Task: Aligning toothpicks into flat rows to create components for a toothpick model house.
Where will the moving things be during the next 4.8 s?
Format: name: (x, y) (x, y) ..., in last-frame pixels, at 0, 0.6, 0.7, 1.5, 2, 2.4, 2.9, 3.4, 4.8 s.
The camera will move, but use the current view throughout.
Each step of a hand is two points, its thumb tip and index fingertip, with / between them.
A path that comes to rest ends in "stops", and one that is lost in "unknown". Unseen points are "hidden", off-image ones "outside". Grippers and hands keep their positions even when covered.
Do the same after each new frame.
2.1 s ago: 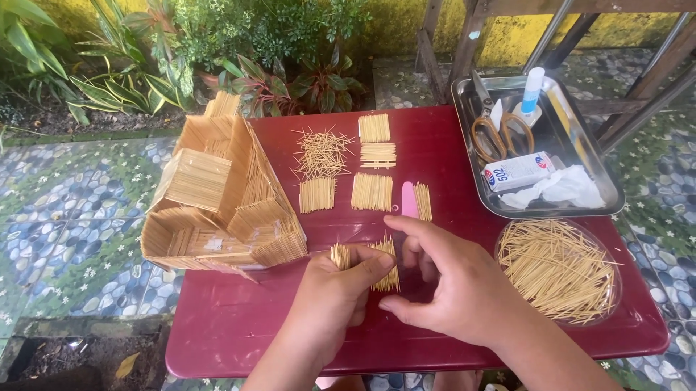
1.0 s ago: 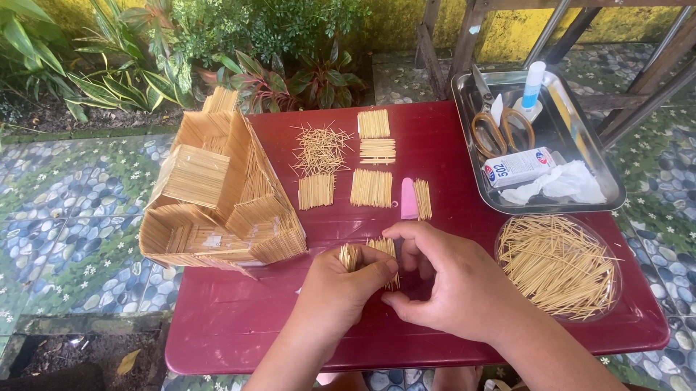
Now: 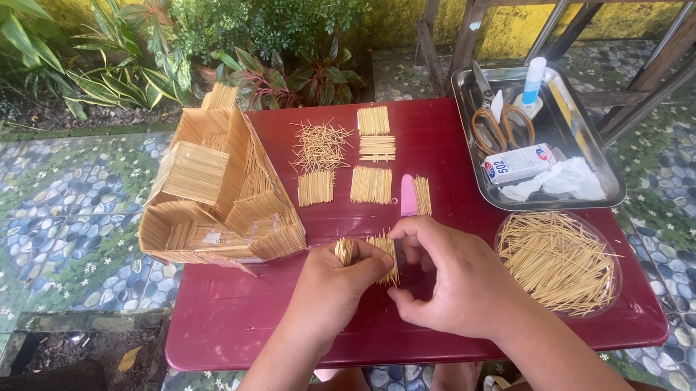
bundle of toothpicks: (345, 252) (337, 248) (334, 247) (352, 260) (348, 256) (340, 248) (363, 258) (366, 275) (340, 257)
single toothpick: hidden (398, 265) (399, 261) (396, 250) (398, 237) (348, 161) hidden hidden hidden
left hand: (390, 261)/(385, 265) (384, 254)/(374, 264) (380, 251)/(371, 262) (381, 248)/(384, 239) (378, 250)/(377, 241) (381, 242)/(387, 241) (404, 260)/(405, 270) (406, 285)/(373, 302) (386, 263)/(378, 272)
right hand: (397, 299)/(395, 242) (411, 274)/(404, 258) (411, 271)/(405, 258) (406, 256)/(407, 259) (411, 246)/(407, 249) (355, 166)/(348, 157) (414, 236)/(400, 226) (390, 266)/(379, 264) (398, 297)/(386, 231)

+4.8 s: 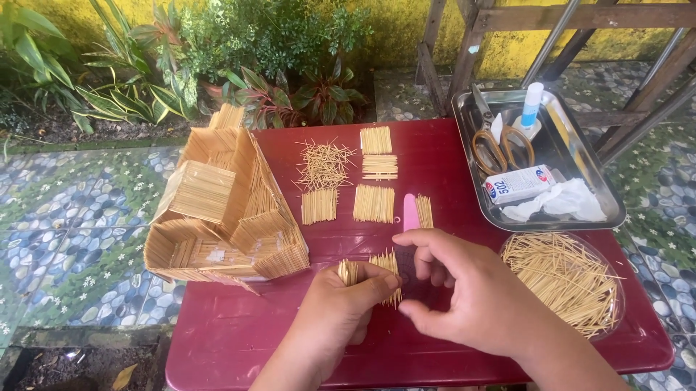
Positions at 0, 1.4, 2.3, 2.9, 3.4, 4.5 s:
single toothpick: hidden hidden hidden hidden (418, 241) (435, 209)
left hand: (395, 279)/(387, 288) (400, 282)/(398, 289) (407, 296)/(394, 305) (404, 295)/(396, 301) (390, 284)/(390, 275) (388, 278)/(393, 280)
right hand: (406, 313)/(395, 247) (398, 318)/(389, 249) (405, 312)/(393, 246) (405, 312)/(393, 247) (439, 244)/(432, 242) (456, 230)/(435, 208)

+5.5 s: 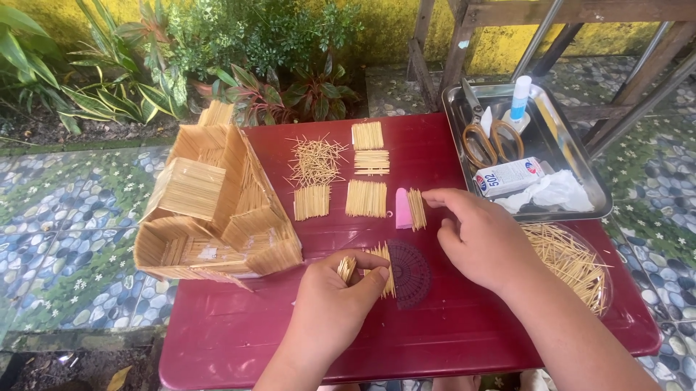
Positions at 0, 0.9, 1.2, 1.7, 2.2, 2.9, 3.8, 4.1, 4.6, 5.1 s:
bundle of toothpicks: (346, 268) (365, 280) (367, 280) (368, 281) (349, 271) (341, 264) (345, 265) stops
single toothpick: hidden hidden hidden (377, 285) (411, 274) hidden hidden hidden hidden hidden
left hand: (382, 273)/(389, 271) (397, 287)/(367, 305) (389, 294)/(363, 304) (386, 294)/(372, 306) (377, 289)/(399, 288) (383, 266)/(375, 276) (388, 270)/(380, 278) (392, 275)/(385, 281) stops
right hand: (446, 224)/(427, 195) (384, 274)/(377, 271) (381, 276)/(380, 275) (381, 278)/(380, 283) (436, 252)/(440, 267) (388, 306)/(382, 235) (387, 309)/(379, 240) (389, 308)/(380, 244) stops

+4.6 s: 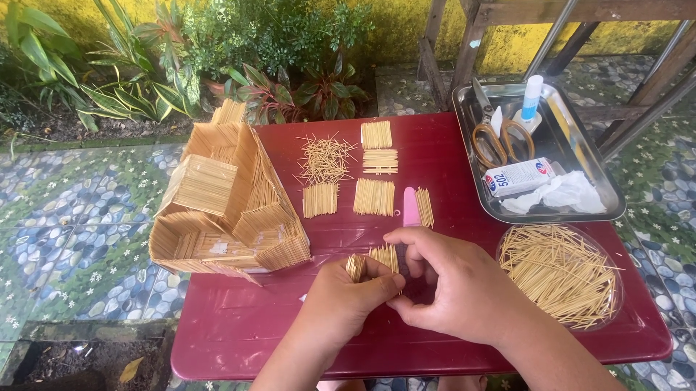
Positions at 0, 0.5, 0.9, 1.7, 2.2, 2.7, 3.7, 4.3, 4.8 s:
bundle of toothpicks: (356, 267) (355, 267) (356, 266) (356, 266) (354, 265) (354, 265) (341, 264) (353, 269) (363, 273)
left hand: (400, 281)/(390, 290) (400, 279)/(393, 285) (399, 276)/(399, 283) (397, 272)/(395, 282) (393, 274)/(394, 278) (397, 276)/(391, 285) (360, 266)/(344, 290) (366, 277)/(349, 294) (392, 281)/(396, 291)
right hand: (398, 305)/(388, 245) (398, 305)/(388, 243) (398, 306)/(389, 242) (398, 305)/(388, 245) (397, 306)/(387, 244) (398, 306)/(388, 245) (395, 305)/(390, 244) (401, 290)/(388, 245) (400, 276)/(389, 250)

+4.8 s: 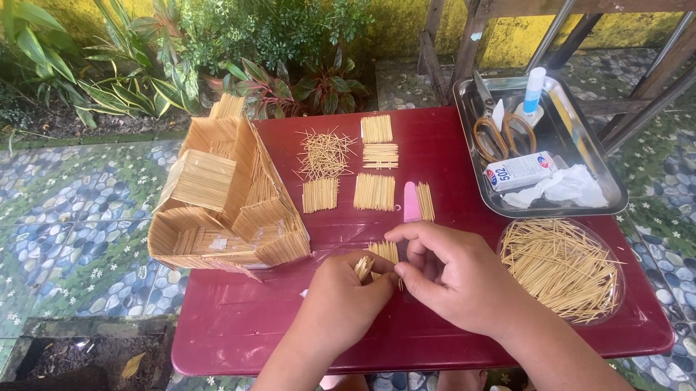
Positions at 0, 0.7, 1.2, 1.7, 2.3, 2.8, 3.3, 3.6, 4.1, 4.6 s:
bundle of toothpicks: (363, 268) (376, 277) (366, 271) (363, 270) (351, 260) (352, 260) (354, 261) (356, 263) stops
single toothpick: hidden (384, 275) (407, 262) (414, 270) hidden hidden hidden hidden hidden hidden
left hand: (392, 276)/(396, 287) (399, 291)/(380, 300) (397, 286)/(408, 293) (406, 283)/(414, 289) (395, 268)/(388, 275) (396, 269)/(392, 275) (397, 270)/(393, 277) (398, 277)/(396, 286) (401, 281)/(392, 294) (401, 279)/(401, 291)
right hand: (400, 271)/(389, 245) (393, 270)/(392, 274) (432, 241)/(436, 257) (423, 259)/(433, 272) (398, 314)/(389, 231) (396, 309)/(385, 244) (399, 306)/(390, 242) stops

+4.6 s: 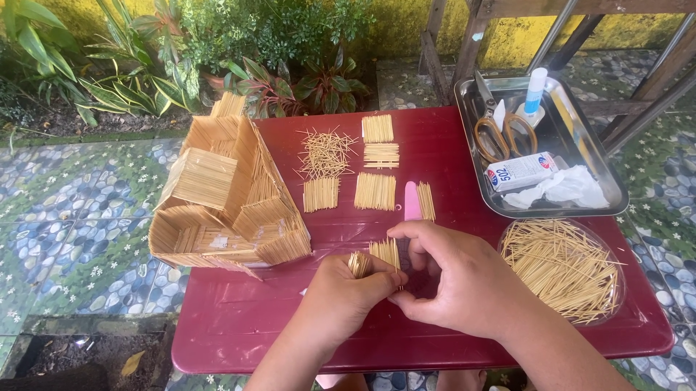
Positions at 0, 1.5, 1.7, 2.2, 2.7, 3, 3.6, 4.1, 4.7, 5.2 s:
bundle of toothpicks: (359, 265) (359, 263) (354, 261) (357, 262) (356, 260) (356, 260) (372, 271) (369, 269) (356, 259) (354, 257)
single toothpick: hidden (407, 262) (418, 231) (437, 197) (433, 201) hidden hidden hidden hidden hidden
single toothpick: hidden hidden hidden hidden hidden hidden (382, 267) (420, 257) hidden hidden
left hand: (402, 278)/(402, 290) (399, 279)/(396, 285) (392, 272)/(393, 270) (394, 272)/(395, 276) (394, 270)/(394, 276) (393, 267)/(396, 274) (404, 288)/(372, 295) (402, 292)/(415, 289) (398, 267)/(389, 273) (396, 264)/(388, 273)
right hand: (399, 301)/(392, 239) (418, 270)/(412, 264) (448, 234)/(442, 235) (452, 218)/(454, 218) (453, 225)/(442, 206) (452, 223)/(441, 202) (390, 270)/(385, 267) (441, 232)/(444, 252) (411, 279)/(397, 231) (399, 301)/(391, 229)

